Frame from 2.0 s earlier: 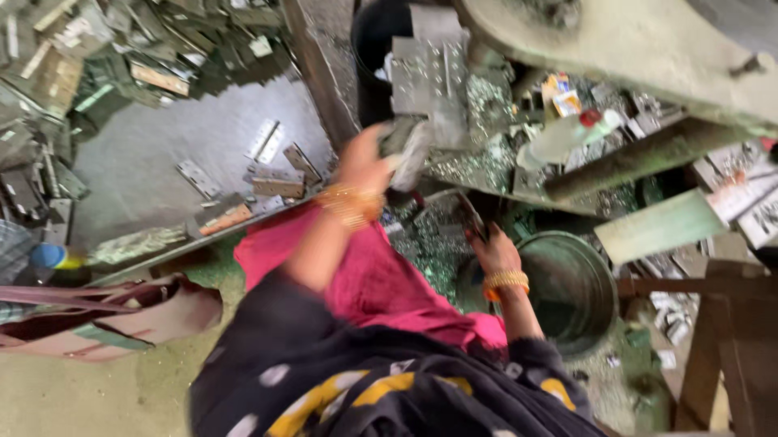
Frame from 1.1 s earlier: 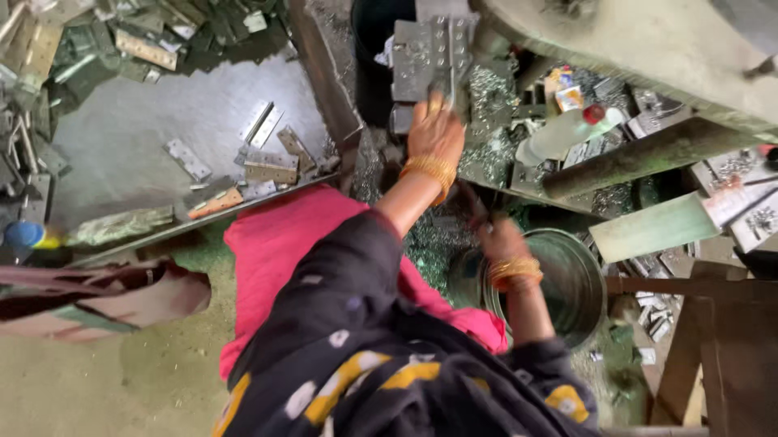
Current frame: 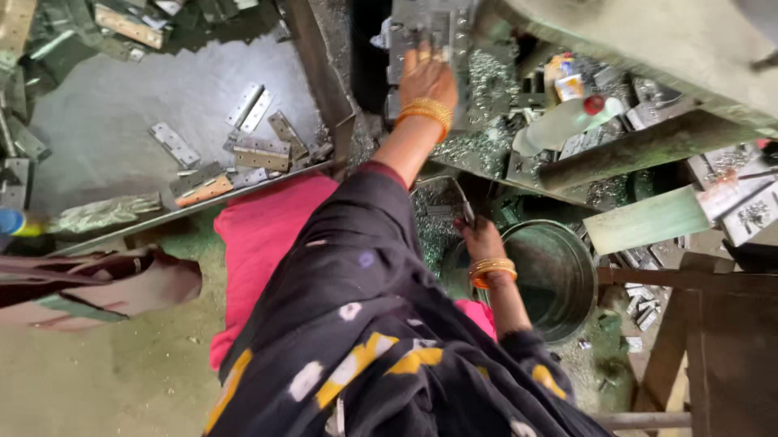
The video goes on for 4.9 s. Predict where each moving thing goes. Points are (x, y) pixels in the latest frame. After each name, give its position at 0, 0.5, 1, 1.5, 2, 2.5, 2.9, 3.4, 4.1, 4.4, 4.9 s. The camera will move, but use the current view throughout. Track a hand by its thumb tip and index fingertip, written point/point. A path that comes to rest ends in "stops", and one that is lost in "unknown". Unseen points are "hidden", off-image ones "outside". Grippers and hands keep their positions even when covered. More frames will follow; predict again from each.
grey steel hinge: (442, 34) (479, 88) (448, 93) (446, 74) (438, 66) (426, 45) (452, 52) (452, 52) (452, 52) (460, 34) (460, 40)
brass-toned steel hinge: (261, 154) (261, 154) (261, 154) (261, 154) (261, 154) (261, 154) (258, 159) (257, 150) (445, 120) (456, 82) (454, 96)
left hand: (448, 87)/(444, 81) (470, 117)/(473, 104) (448, 127)/(444, 130) (443, 114)/(440, 115) (441, 97)/(442, 88) (434, 88)/(436, 66) (267, 152)/(271, 139) (271, 160)/(273, 146) (456, 141)/(449, 132) (458, 109)/(451, 104) (458, 132)/(453, 125)
right hand: (459, 226)/(466, 224) (470, 224)/(479, 220) (472, 214)/(484, 217) (465, 223)/(475, 226) (462, 228)/(470, 227) (463, 229)/(471, 235) (466, 231)/(473, 228) (461, 227)/(471, 226) (471, 227)/(484, 222) (473, 221)/(485, 219) (473, 226)/(478, 224)

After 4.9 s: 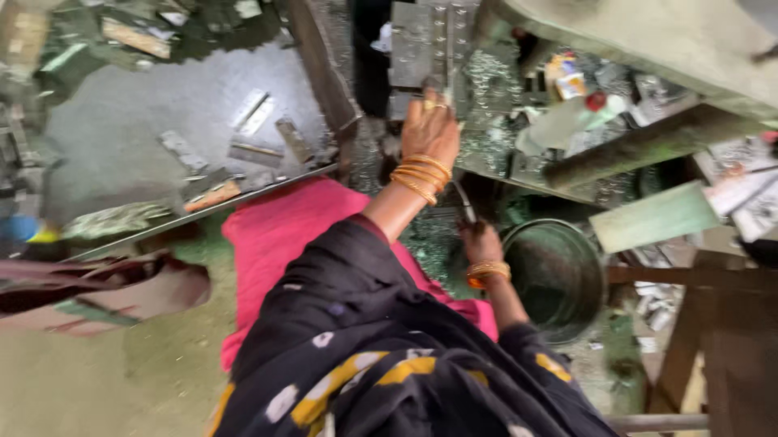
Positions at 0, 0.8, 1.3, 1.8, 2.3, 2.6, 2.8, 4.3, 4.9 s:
bent metal lever with tube handle: (464, 203) (467, 198) (467, 189) (473, 192) (471, 189) (462, 194) (466, 198) (470, 187) (471, 193)
grey steel hinge: (449, 27) (457, 6) hidden hidden hidden hidden hidden hidden hidden
brass-toned steel hinge: (445, 83) (452, 49) (441, 46) (456, 84) (447, 90) (442, 84) (447, 79) (448, 31) (448, 31)
left hand: (450, 120)/(445, 113) (446, 93)/(443, 88) (442, 98)/(439, 89) (471, 102)/(466, 94) (445, 121)/(444, 125) (449, 117)/(445, 111) (449, 114)/(445, 111) (388, 94)/(386, 77) (254, 132)/(241, 116)

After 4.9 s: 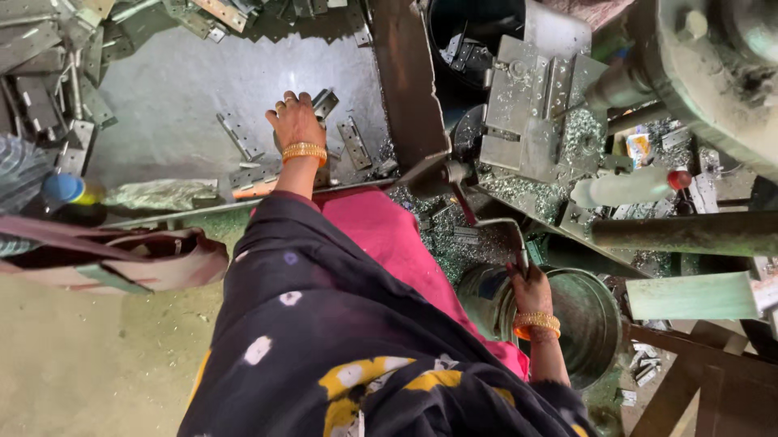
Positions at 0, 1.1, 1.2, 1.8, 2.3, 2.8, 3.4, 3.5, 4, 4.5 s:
brass-toned steel hinge: (553, 87) (553, 87) (553, 87) (568, 60) hidden hidden hidden hidden hidden hidden
shiny silver hinge: (316, 107) (535, 142) (532, 140) (550, 103) (554, 75) (552, 81) (548, 144) (536, 147) (542, 131) (546, 111)
left hand: (311, 119)/(302, 100) (539, 162)/(532, 158) (529, 169)/(524, 164) (524, 146)/(521, 136) (536, 103)/(529, 103) (538, 125)/(532, 110) (549, 158)/(544, 157) (537, 174)/(527, 167) (542, 159)/(532, 152) (535, 152)/(529, 146)
right hand: (510, 265)/(516, 265) (512, 263)/(520, 263) (512, 264)/(522, 266) (516, 269)/(521, 263) (520, 264)/(525, 258) (511, 262)/(524, 260) (525, 264)/(543, 251) (524, 266)/(539, 254) (508, 268)/(519, 265) (513, 264)/(522, 265)

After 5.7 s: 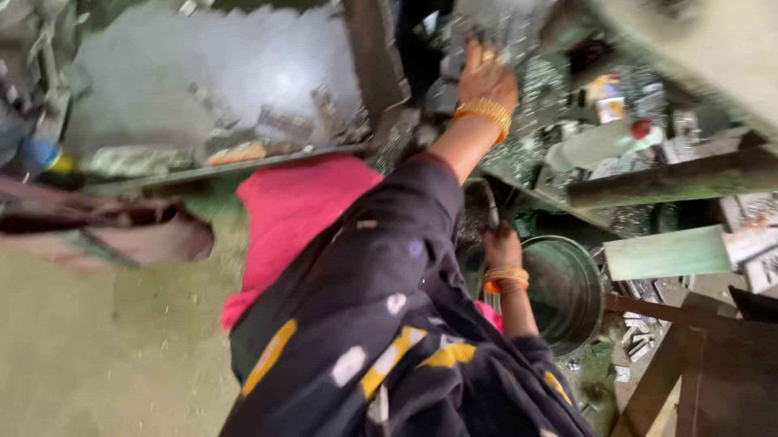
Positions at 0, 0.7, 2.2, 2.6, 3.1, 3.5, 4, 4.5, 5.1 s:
bent metal lever with tube handle: (490, 198) (493, 202) (554, 187) stops
shiny silver hinge: (504, 34) (521, 53) stops
dark tarnished steel hinge: (327, 112) (337, 107) (472, 149) (472, 164) (485, 164) (491, 165) (496, 164) (751, 124) (740, 188)
left hand: (498, 83)/(493, 81) (330, 104)/(325, 95) (469, 131)/(466, 128) (467, 140)/(458, 141) (500, 161)/(489, 163) (494, 174)/(474, 166) (491, 176)/(477, 165) (523, 182)/(518, 158) (503, 182)/(498, 167)
right hand: (478, 228)/(487, 231) (490, 235)/(500, 233) (491, 166)/(487, 142) (480, 165)/(495, 139) (484, 186)/(490, 160) (487, 195)/(492, 162) (487, 199)/(502, 159) (702, 153)/(715, 130) (755, 173)/(744, 156)

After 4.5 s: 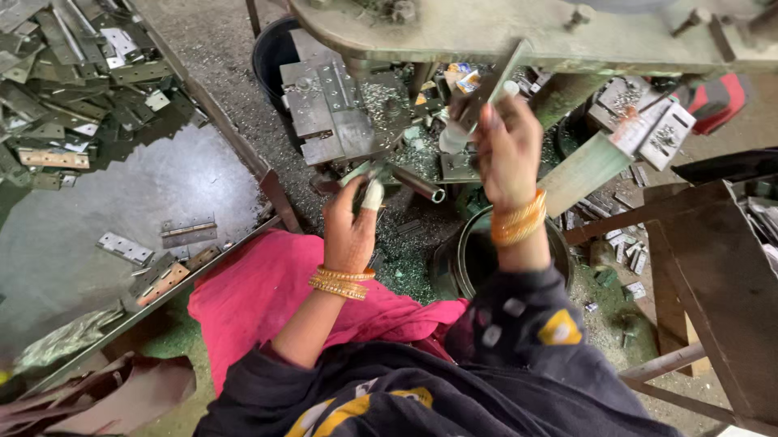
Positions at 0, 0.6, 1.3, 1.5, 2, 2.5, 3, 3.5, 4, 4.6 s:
dark tarnished steel hinge: (496, 83) (517, 129) (374, 187) (371, 189) (386, 179) (517, 107) (522, 78) (589, 176) (556, 112) (504, 110)
left hand: (380, 197)/(372, 180) (376, 202)/(372, 191) (383, 202)/(370, 184) (380, 204)/(365, 187) (385, 202)/(369, 181) (395, 203)/(388, 186) (388, 220)/(382, 209) (387, 224)/(383, 211) (390, 226)/(382, 213) (388, 203)/(381, 186)
right hand: (486, 114)/(489, 93) (523, 113)/(517, 102) (390, 220)/(375, 206) (387, 218)/(375, 209) (403, 215)/(388, 199) (520, 118)/(499, 106) (530, 109)/(513, 96) (527, 127)/(521, 126) (541, 128)/(512, 134) (481, 139)/(473, 137)

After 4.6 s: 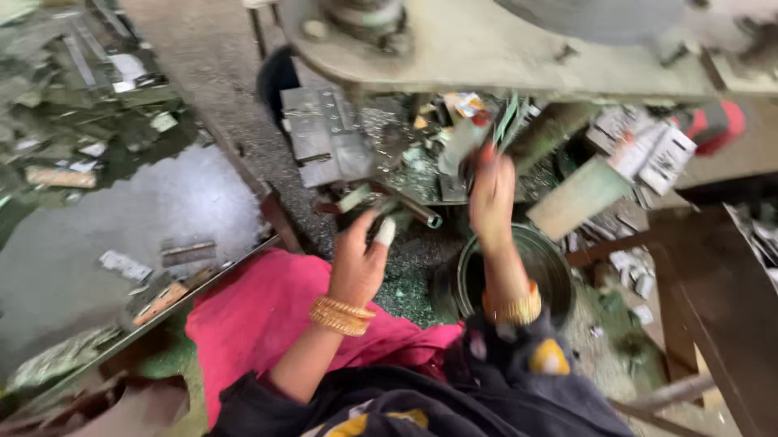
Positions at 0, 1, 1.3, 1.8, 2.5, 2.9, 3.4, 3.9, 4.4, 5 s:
bent metal lever with tube handle: (404, 200) (404, 200) (404, 200) (404, 200) (403, 210) (412, 230) (408, 236) (409, 231) (409, 213) (398, 214)
shiny silver hinge: (337, 110) (337, 110) (337, 110) (337, 110) (337, 110) (331, 103) (321, 94) (317, 88) (312, 79) (312, 79)
dark tarnished steel hinge: (504, 129) (362, 235) (360, 239) (360, 240) (358, 155) (354, 144) (346, 127) (344, 113) (349, 115) (352, 142)
left hand: (389, 219)/(383, 202) (348, 242)/(348, 222) (339, 249)/(336, 229) (336, 228)/(343, 225) (368, 182)/(363, 173) (366, 166)/(355, 159) (355, 156)/(352, 148) (346, 146)/(345, 139) (357, 146)/(352, 134) (363, 170)/(355, 155)
right hand: (482, 157)/(474, 154) (355, 263)/(370, 258) (361, 267)/(367, 271) (376, 241)/(369, 248) (426, 231)/(430, 223) (420, 252)/(427, 238) (420, 249)/(430, 249) (416, 248)/(426, 245) (421, 236)/(438, 237) (417, 225)/(438, 202)

